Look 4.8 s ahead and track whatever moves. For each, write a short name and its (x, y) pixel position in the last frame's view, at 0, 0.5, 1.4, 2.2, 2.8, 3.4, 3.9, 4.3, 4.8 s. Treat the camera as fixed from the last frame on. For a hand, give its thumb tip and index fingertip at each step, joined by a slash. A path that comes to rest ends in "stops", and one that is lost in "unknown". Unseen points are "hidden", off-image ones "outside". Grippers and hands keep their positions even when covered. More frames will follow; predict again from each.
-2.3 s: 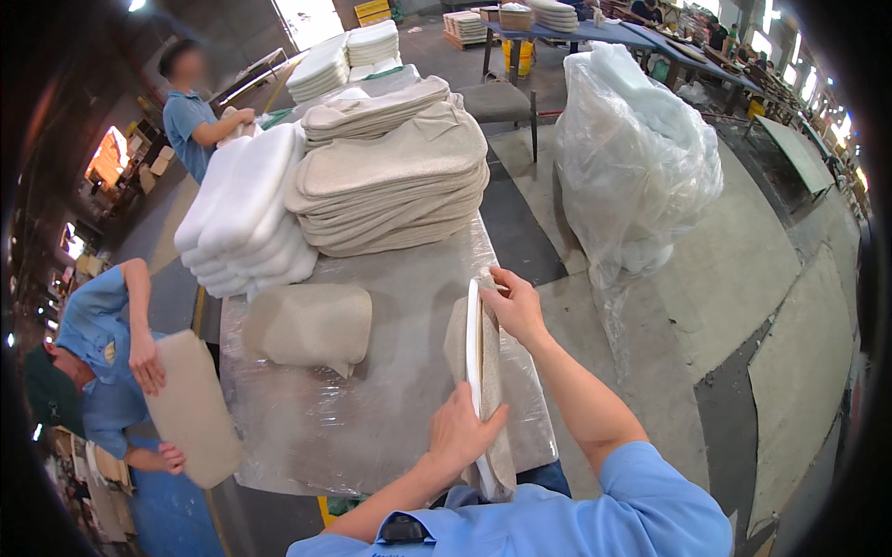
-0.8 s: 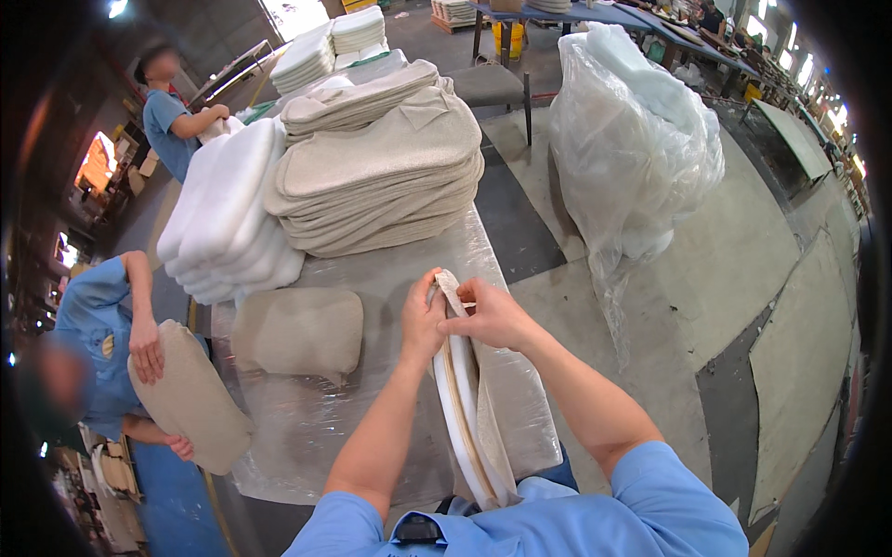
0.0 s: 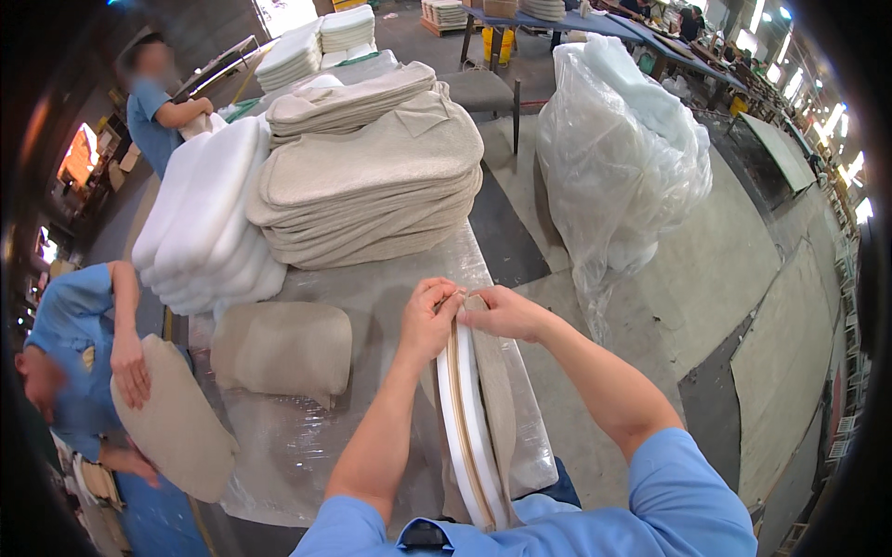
padded chair backrest with open beige fabric cover: (471, 407) (470, 392) (464, 361) (460, 359) (470, 363) (480, 367) (487, 362) (498, 351) (490, 349)
left hand: (460, 297)/(461, 291) (459, 299)/(465, 295) (441, 308)/(454, 312) (444, 324)/(429, 304) (443, 318)/(423, 293) (469, 298)/(466, 266) (486, 279)/(494, 270) (491, 280)/(498, 283) (481, 291)/(486, 299)
right hand: (461, 314)/(470, 324) (462, 313)/(457, 314) (485, 294)/(470, 298) (445, 298)/(454, 305) (483, 267)/(458, 295) (493, 278)/(488, 274) (488, 288)/(485, 291) (493, 287)/(492, 295) (477, 316)/(499, 322)

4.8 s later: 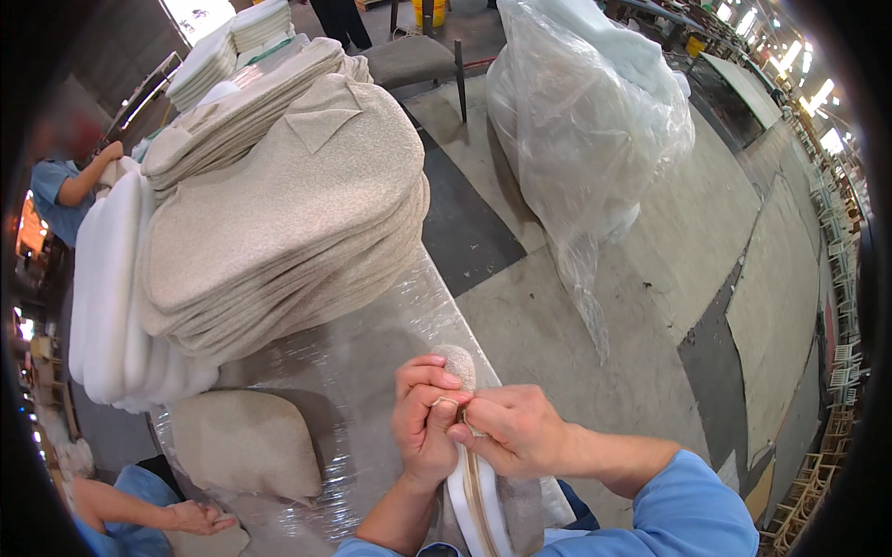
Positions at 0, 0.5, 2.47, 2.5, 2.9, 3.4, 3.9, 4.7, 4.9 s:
padded chair backrest with open beige fabric cover: (481, 480) (456, 458) (435, 450) (437, 451) (444, 452) (436, 460) (423, 462) (428, 461) (422, 449)
left hand: (454, 398)/(464, 400) (423, 401)/(433, 396) (371, 282)/(407, 284) (378, 277)/(415, 284) (369, 277)/(416, 288) (370, 295)/(414, 286) (382, 384)/(377, 338) (397, 367)/(405, 348) (392, 364)/(402, 349)
right hand: (455, 433)/(486, 431) (420, 366)/(413, 377) (409, 275)/(388, 263) (423, 272)/(395, 263) (426, 274)/(388, 270) (382, 305)/(381, 256) (433, 344)/(405, 307) (404, 386)/(428, 375) (397, 385)/(422, 375)

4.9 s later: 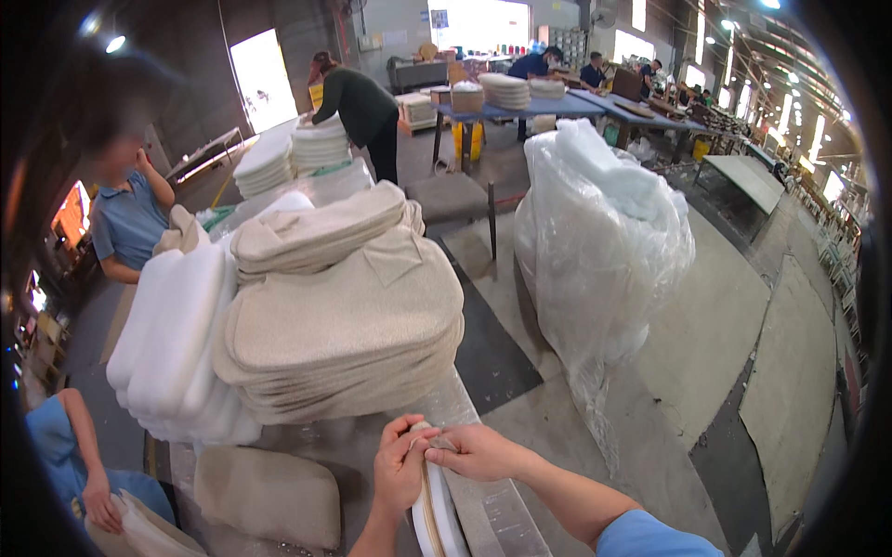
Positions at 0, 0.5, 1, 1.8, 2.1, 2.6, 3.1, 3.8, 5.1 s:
padded chair backrest with open beige fabric cover: (440, 508) (439, 515) (443, 513) (451, 516) (454, 519) (439, 516) (444, 506) (461, 497) (454, 519)
left hand: (426, 443)/(435, 434) (421, 442)/(433, 438) (437, 443)/(442, 427) (433, 444)/(439, 429) (426, 451)/(439, 442) (421, 462)/(429, 456) (431, 457)/(429, 447) (431, 450)/(428, 444) (443, 479)/(401, 448)
right hand: (428, 458)/(447, 456) (420, 471)/(445, 467) (422, 464)/(462, 470) (428, 459)/(448, 460) (426, 473)/(443, 467) (453, 446)/(453, 452) (414, 426)/(424, 440) (450, 395)/(428, 426) (420, 422)/(418, 429)

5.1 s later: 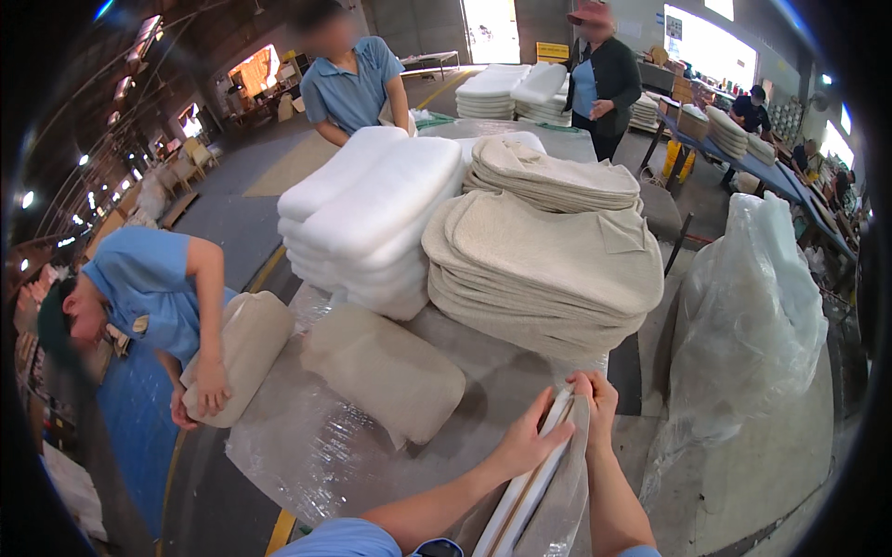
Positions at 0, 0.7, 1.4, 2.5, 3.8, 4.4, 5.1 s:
padded chair backrest with open beige fabric cover: (546, 473) (493, 506) (524, 513) (480, 552) outside outside outside
left hand: (568, 433)/(543, 390) (526, 481)/(502, 446) (545, 492)/(534, 452) (423, 477)/(453, 464) outside/(503, 550) outside outside
right hand: (577, 376)/(569, 381) (583, 380)/(550, 393) (601, 401)/(576, 411) outside outside outside outside

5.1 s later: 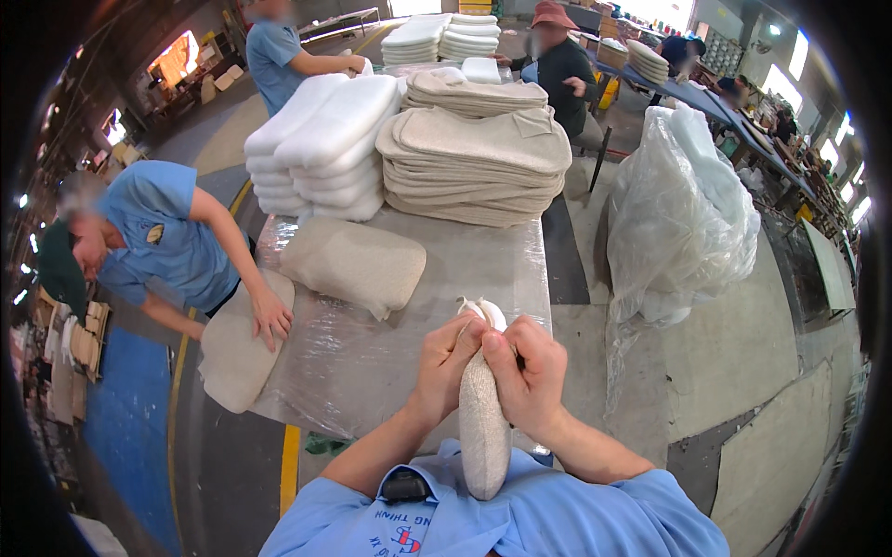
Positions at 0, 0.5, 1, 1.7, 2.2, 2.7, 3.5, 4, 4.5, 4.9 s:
padded chair backrest with open beige fabric cover: (484, 404) (479, 406) (485, 415) (486, 401) (486, 405) (483, 421) (487, 420) (483, 407) (484, 407) (465, 381)
left hand: (477, 319)/(496, 344) (468, 285)/(503, 260) (498, 281)/(523, 243) (467, 370)/(496, 338) (470, 349)/(496, 339) (468, 363)/(484, 358) (470, 381)/(501, 359) (472, 352)/(496, 360) (473, 343)/(494, 361) (461, 336)/(482, 356)
right hand: (485, 335)/(497, 349) (593, 349)/(527, 224) (584, 439)/(581, 287) (492, 333)/(495, 349) (478, 344)/(492, 349) (471, 370)/(499, 373) (476, 377)/(488, 372) (478, 364)/(493, 376) (482, 362)/(490, 366) (473, 446)/(451, 420)

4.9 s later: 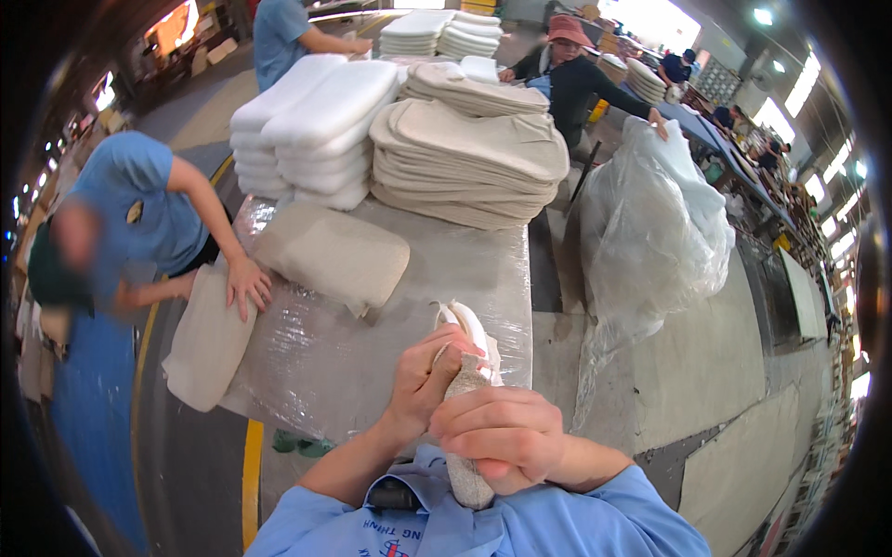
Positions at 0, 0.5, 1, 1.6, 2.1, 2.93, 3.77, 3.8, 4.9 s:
padded chair backrest with open beige fabric cover: (467, 397) (471, 419) (452, 403) (420, 312) (453, 357) (467, 362) (470, 346) (469, 345) (456, 308)
left hand: (458, 346)/(476, 367) (475, 339)/(497, 354) (434, 421)/(385, 333) (329, 246)/(338, 225) (433, 247)/(448, 245) (463, 283)/(470, 260) (467, 273)/(472, 265) (466, 273)/(471, 266) (446, 273)/(448, 268)
right hand: (489, 471)/(459, 441) (545, 406)/(515, 382) (480, 322)/(462, 321) (452, 392)/(468, 360) (452, 387)/(479, 369) (472, 280)/(468, 288) (474, 284)/(475, 276) (473, 283)/(475, 275) (450, 277)/(458, 272)

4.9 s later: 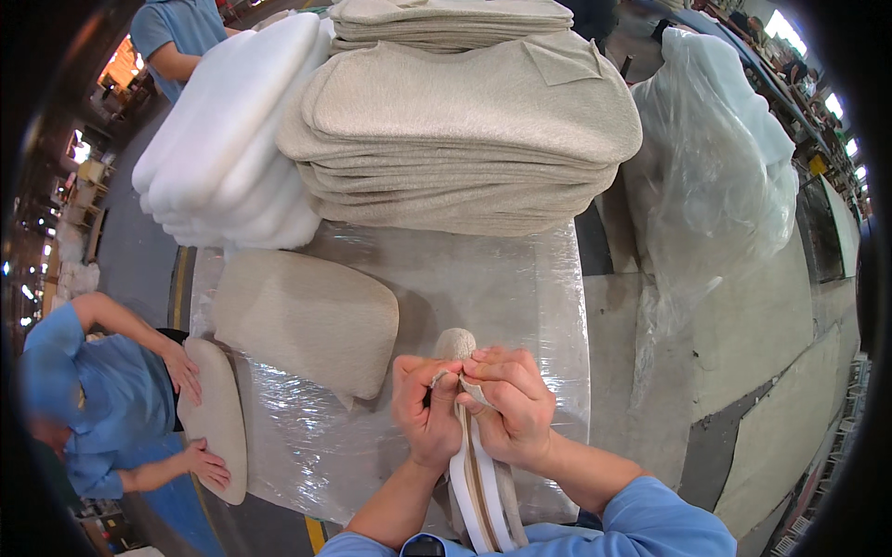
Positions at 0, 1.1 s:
padded chair backrest with open beige fabric cover: (474, 448) (486, 431)
right hand: (460, 392)/(473, 384) (471, 373)/(481, 366)

